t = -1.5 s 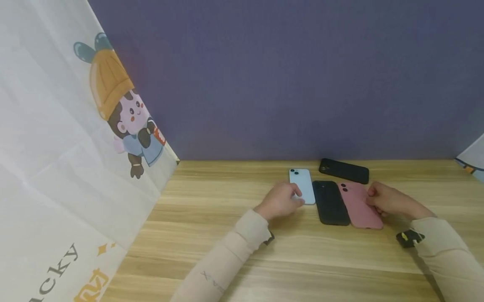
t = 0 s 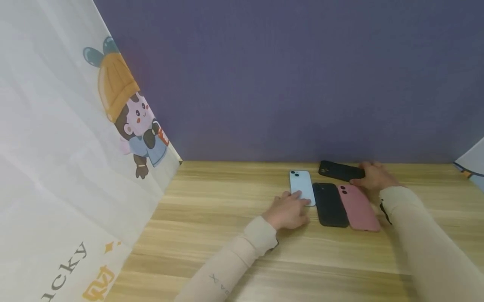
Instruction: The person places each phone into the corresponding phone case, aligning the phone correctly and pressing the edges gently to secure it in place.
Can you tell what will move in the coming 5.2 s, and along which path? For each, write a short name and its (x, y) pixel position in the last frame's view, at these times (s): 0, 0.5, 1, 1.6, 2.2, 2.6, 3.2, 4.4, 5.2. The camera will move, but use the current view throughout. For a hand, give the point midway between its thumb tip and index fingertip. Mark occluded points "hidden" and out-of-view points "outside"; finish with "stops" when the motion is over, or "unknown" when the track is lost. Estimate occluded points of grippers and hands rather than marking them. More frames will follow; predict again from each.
light blue phone: (302, 188) (302, 188) (300, 190) (297, 190) (300, 191) (299, 192) (297, 193) (293, 195) (289, 181)
black phone case: (343, 172) (343, 171) (341, 171) (341, 169) (341, 168) (343, 168) (344, 162) (339, 167) (335, 165)
left hand: (314, 211) (316, 211) (312, 210) (309, 210) (303, 202) (300, 200) (297, 198) (290, 201) (290, 190)
right hand: (359, 175) (352, 174) (352, 172) (352, 170) (352, 168) (355, 163) (357, 159) (349, 168) (345, 168)

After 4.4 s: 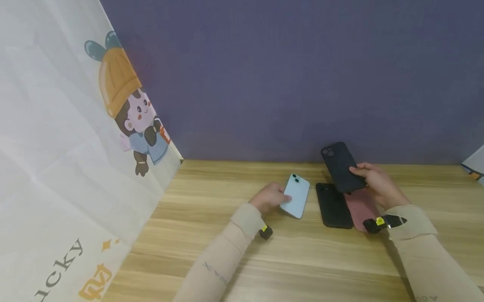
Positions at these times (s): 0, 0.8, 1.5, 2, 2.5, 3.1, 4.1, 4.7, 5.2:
light blue phone: (295, 195) (291, 181) (292, 182) (291, 181) (291, 181) (295, 177) (292, 180) stops
black phone case: (343, 167) (339, 166) (328, 169) (320, 171) (320, 173) (319, 174) (312, 177) (308, 179) (307, 180)
left hand: (292, 201) (292, 190) (290, 191) (289, 190) (290, 189) (294, 186) stops

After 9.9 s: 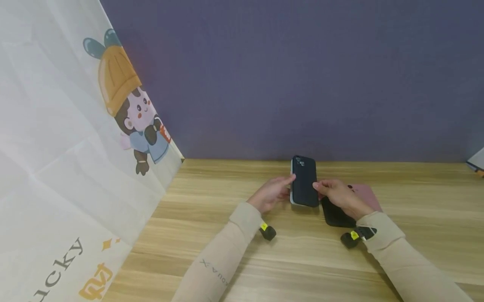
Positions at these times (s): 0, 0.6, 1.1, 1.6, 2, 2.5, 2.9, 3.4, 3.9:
right hand: (316, 190) (317, 188) (317, 188) (317, 188) (313, 189) (316, 190) (315, 194) (316, 198) (315, 200)

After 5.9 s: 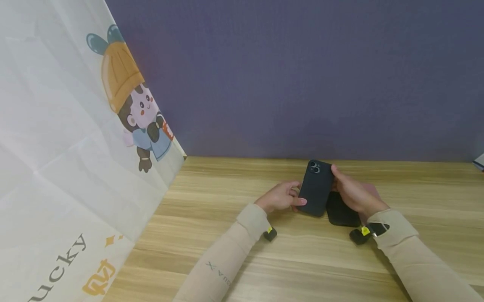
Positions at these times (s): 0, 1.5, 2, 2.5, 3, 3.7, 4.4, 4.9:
black phone case: (315, 188) (310, 177) stops
left hand: (310, 198) (307, 187) (308, 192) (308, 195) (307, 194) (307, 195) (309, 194) (306, 190)
right hand: (331, 171) (318, 180) stops

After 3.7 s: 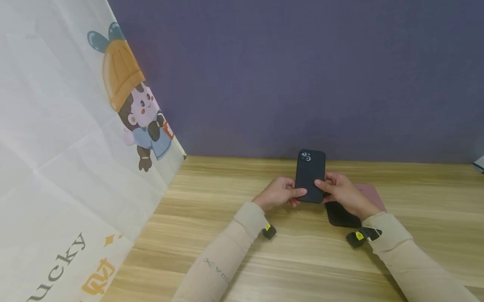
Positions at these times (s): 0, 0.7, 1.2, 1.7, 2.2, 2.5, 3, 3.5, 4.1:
black phone case: (310, 176) (311, 175) (310, 178) (307, 182) (304, 186) (304, 187) stops
left hand: (307, 195) (309, 195) (307, 191) (298, 170) (294, 168) stops
right hand: (317, 180) (318, 180) (317, 182) (314, 186) (311, 189) stops

